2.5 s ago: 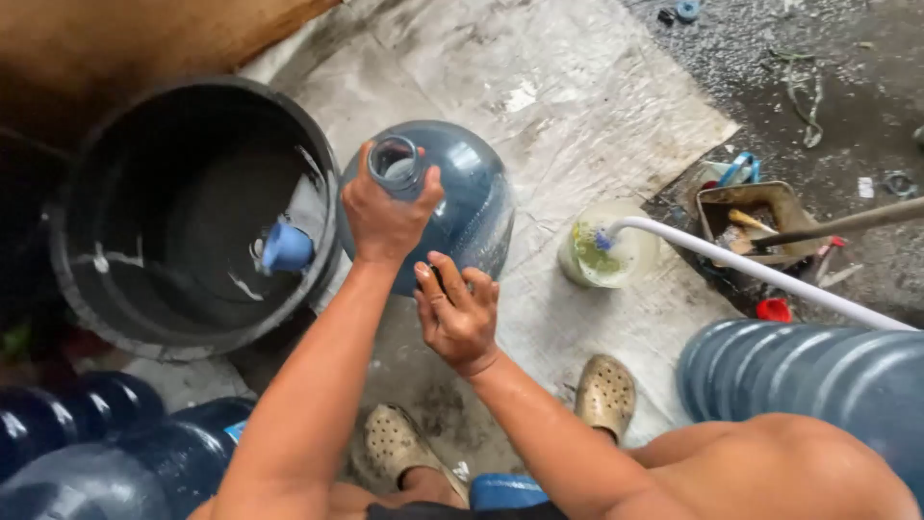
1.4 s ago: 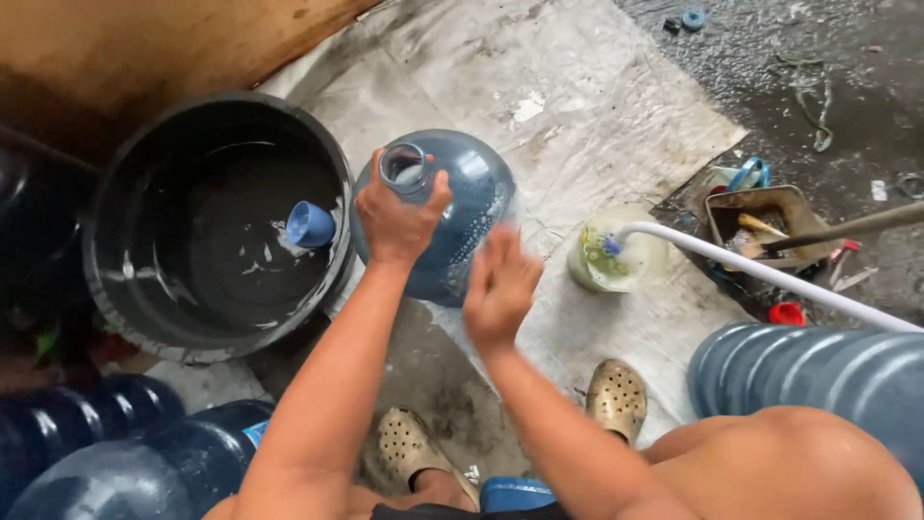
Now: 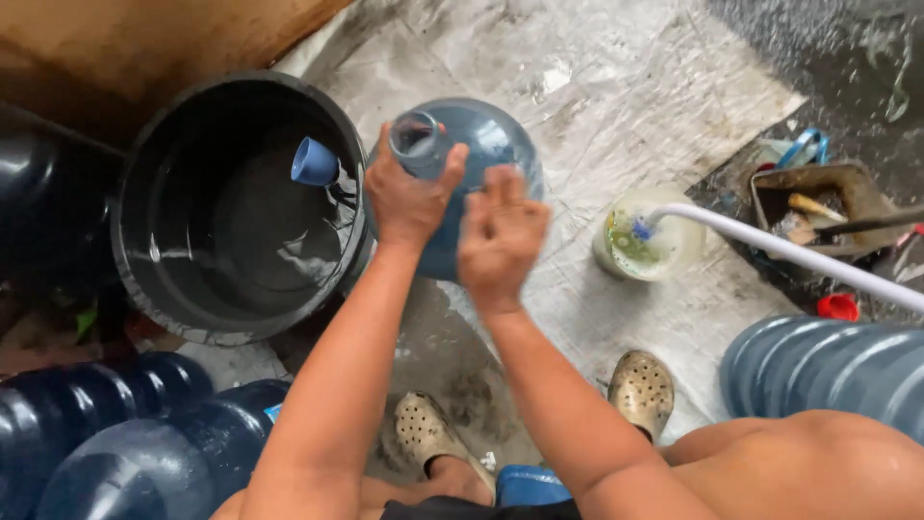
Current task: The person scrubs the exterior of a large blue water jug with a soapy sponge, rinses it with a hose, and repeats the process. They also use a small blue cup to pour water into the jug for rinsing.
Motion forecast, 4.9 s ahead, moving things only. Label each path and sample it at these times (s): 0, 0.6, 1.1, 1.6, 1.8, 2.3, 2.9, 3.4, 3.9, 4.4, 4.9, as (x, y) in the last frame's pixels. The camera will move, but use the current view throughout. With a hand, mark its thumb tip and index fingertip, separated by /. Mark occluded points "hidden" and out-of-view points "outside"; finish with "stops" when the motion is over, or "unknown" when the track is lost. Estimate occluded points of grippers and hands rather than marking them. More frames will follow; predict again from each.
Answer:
large blue water jug with red label: (456, 186) (463, 196) (449, 203) (428, 237) (429, 239) (424, 239) (415, 229) (431, 224) (447, 223) (448, 222) (427, 221)
small dark scrubbing sponge: hidden hidden (443, 255) (468, 248) (464, 212) (454, 134) (458, 252) hidden hidden hidden hidden
left hand: (464, 146)/(427, 132) (480, 149)/(445, 135) (454, 142)/(393, 154) (412, 198)/(400, 192) (414, 200)/(401, 197) (409, 195)/(397, 190) (408, 189)/(394, 184) (409, 179)/(400, 174) stops
right hand: (474, 195)/(488, 170) (517, 191)/(521, 162) (428, 269)/(424, 251) (459, 252)/(463, 227) (460, 196)/(464, 173) (446, 130)/(448, 121) (447, 260)/(451, 233) (500, 210)/(513, 189) (488, 152)/(488, 141) (466, 134)/(457, 120) (484, 227)/(489, 201)

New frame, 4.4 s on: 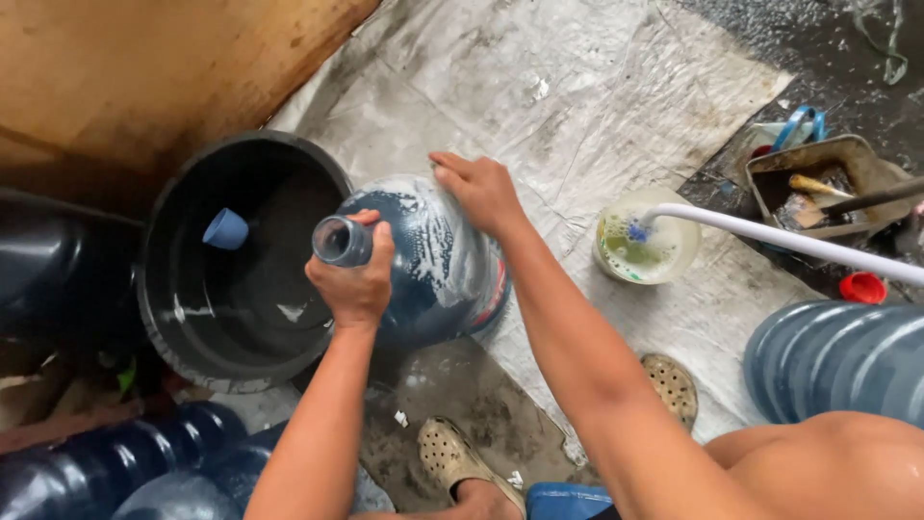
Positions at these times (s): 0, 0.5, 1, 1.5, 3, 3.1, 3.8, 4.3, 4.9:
large blue water jug with red label: (424, 260) (405, 261) (414, 269) (406, 263) (421, 259) (424, 256) (429, 254) (414, 255) (426, 279)
left hand: (381, 223)/(374, 222) (386, 222)/(373, 221) (386, 224)/(369, 222) (382, 220)/(367, 217) (391, 206)/(378, 205) (387, 207)/(379, 205) (381, 209)/(373, 205) stops
right hand: (438, 170)/(430, 157) (466, 257)/(465, 233) (393, 361)/(381, 351) (432, 287)/(426, 269) (500, 232)/(507, 214) (474, 276)/(485, 254) (481, 194)/(481, 178) (455, 255)/(457, 227) (445, 239)/(455, 205)

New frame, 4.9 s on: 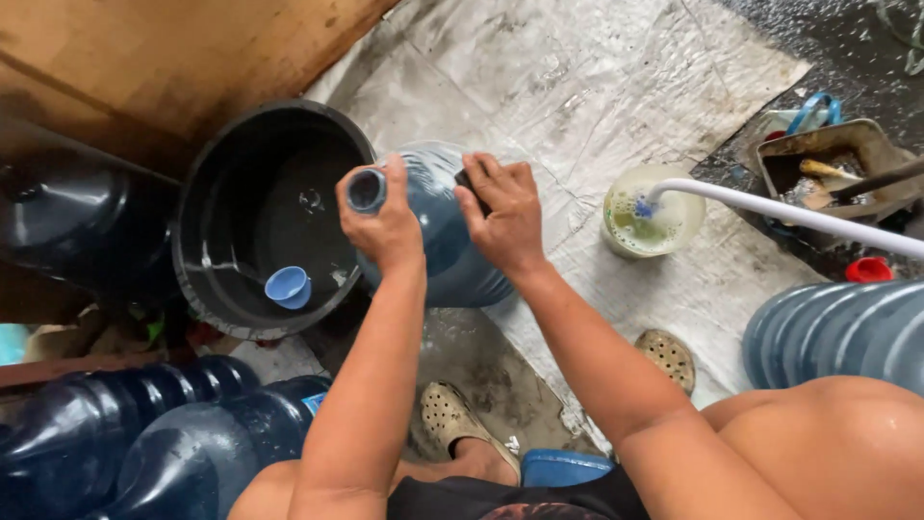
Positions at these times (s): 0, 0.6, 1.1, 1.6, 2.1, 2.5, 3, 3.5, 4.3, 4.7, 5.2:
large blue water jug with red label: (436, 227) (419, 205) (415, 194) (415, 198) (425, 193) (423, 190) (416, 196) (432, 190) (425, 192) (442, 206) (446, 225)
small dark scrubbing sponge: (471, 183) (463, 211) (457, 233) (464, 195) (470, 156) (475, 126) (461, 175) (446, 230) (570, 190) (613, 176) (621, 211)
left hand: (395, 158)/(374, 170) (411, 164)/(392, 153) (410, 158)/(392, 151) (407, 159)/(388, 152) (412, 148)/(388, 142) (409, 146)/(386, 142) (417, 149)/(387, 145) (406, 144)/(392, 144) (401, 142)/(391, 141) (405, 146)/(387, 149) (441, 188)/(403, 176)
right hand: (456, 189)/(466, 156) (450, 172)/(456, 147) (455, 228)/(460, 202) (493, 205)/(509, 190) (501, 137)/(503, 128) (468, 132)/(474, 107) (418, 158)/(421, 138) (430, 247)/(429, 220) (489, 200)/(503, 180) (604, 173)/(613, 171) (615, 213)/(621, 211)

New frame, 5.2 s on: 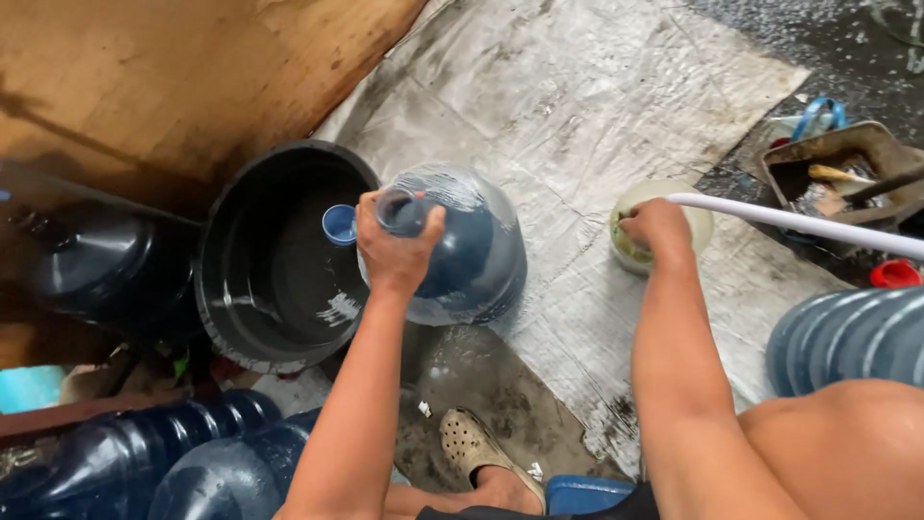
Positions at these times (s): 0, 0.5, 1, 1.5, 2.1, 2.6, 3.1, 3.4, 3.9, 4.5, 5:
large blue water jug with red label: (450, 246) (437, 228) (421, 227) (432, 228) (434, 225) (431, 219) (438, 228) (442, 216) (438, 216) (435, 211) (448, 206)
small dark scrubbing sponge: (630, 220) (427, 294) (476, 224) hidden hidden hidden hidden (429, 250) (467, 206) (504, 164) (497, 227)
left hand: (444, 209)/(406, 199) (409, 188)/(394, 183) (407, 188)/(392, 182) (407, 190)/(396, 183) (407, 187)/(396, 181) (407, 182)/(395, 178) (411, 184)/(399, 179) (410, 177)/(394, 176) (404, 174)/(387, 173) (411, 165)/(391, 166) (408, 167)/(394, 166)
right hand: (623, 222)/(629, 219) (421, 306)/(399, 289) (468, 234)/(468, 212) (475, 166)/(482, 164) (493, 229)/(504, 206) (476, 224)/(489, 199) (447, 173)/(449, 164) (418, 267)/(403, 241) (454, 240)/(449, 219) (502, 166)/(509, 145) (489, 236)/(505, 215)

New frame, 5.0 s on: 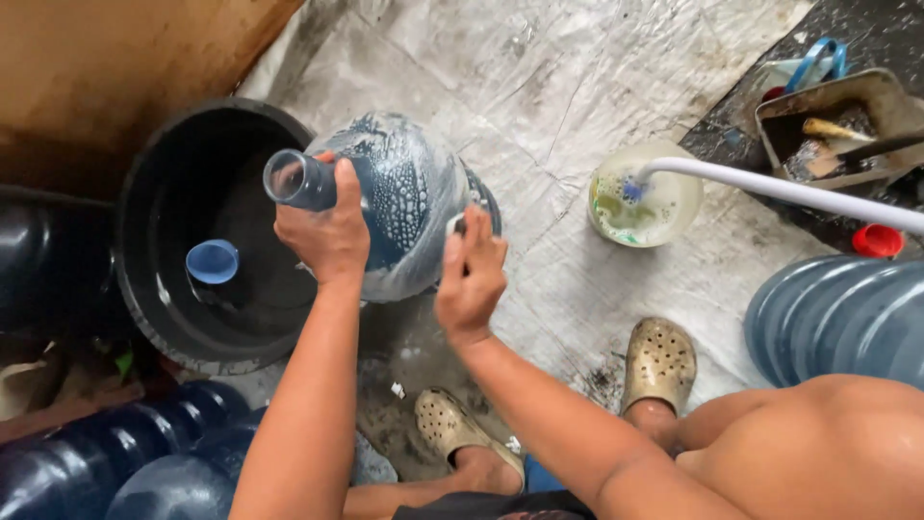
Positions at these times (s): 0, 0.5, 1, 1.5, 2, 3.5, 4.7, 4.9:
large blue water jug with red label: (400, 207) (414, 229) (405, 262) (397, 285) (430, 309) (427, 356) (403, 357) (417, 337)
small dark scrubbing sponge: (461, 227) (533, 187) (589, 156) (546, 197) (506, 234) (334, 347) (420, 240) (423, 242)
left hand: (346, 162)/(328, 162) (368, 188)/(352, 178) (326, 215)/(299, 214) (328, 239)/(311, 245) (380, 277)/(366, 282) (297, 367)/(287, 344) (282, 341)/(263, 339) (274, 368)/(264, 377)
right hand: (452, 237)/(469, 212) (593, 159)/(603, 164) (581, 159)/(585, 151) (397, 217)/(393, 193) (508, 223)/(508, 214) (323, 369)/(300, 338) (413, 246)/(414, 237) (383, 334)/(362, 313)

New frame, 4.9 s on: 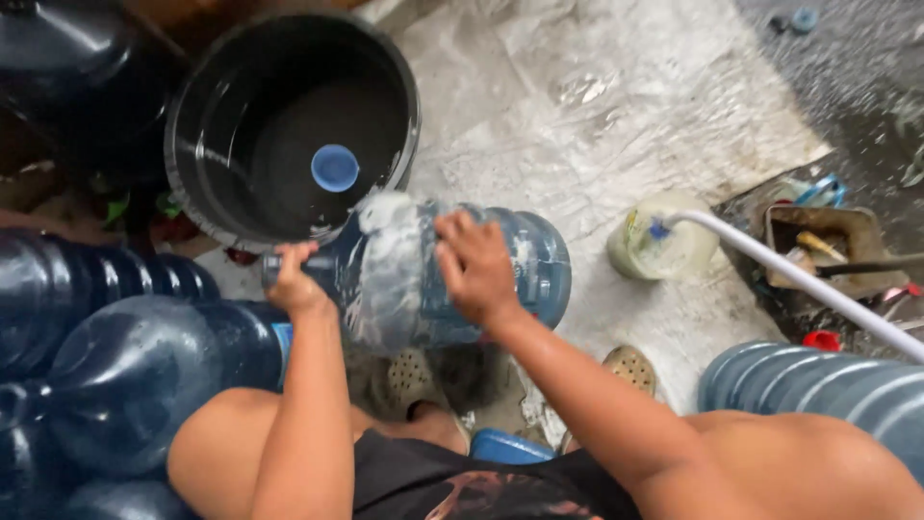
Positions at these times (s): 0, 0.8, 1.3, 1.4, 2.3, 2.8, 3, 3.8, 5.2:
large blue water jug with red label: (440, 274) (447, 286) (447, 294) (442, 275) (445, 275) (448, 285) (446, 289) (460, 251) (455, 226)
small dark scrubbing sponge: (478, 197) (489, 208) (497, 215) (488, 218) hidden hidden (511, 232) (643, 252) (474, 137)
left hand: (308, 248)/(295, 253) (332, 290)/(330, 287) (336, 276)/(335, 295) (329, 257)/(281, 300) (444, 277)/(435, 244) (444, 295)/(435, 256) (446, 299)/(434, 261) (459, 247)/(431, 221) (514, 249)/(464, 172)
right hand: (439, 245)/(430, 219) (449, 221)/(446, 205) (497, 221)/(487, 200) (487, 226)/(477, 205) (472, 302)/(455, 283) (480, 312)/(463, 292) (509, 240)/(510, 241) (636, 266)/(639, 262) (470, 147)/(461, 144)

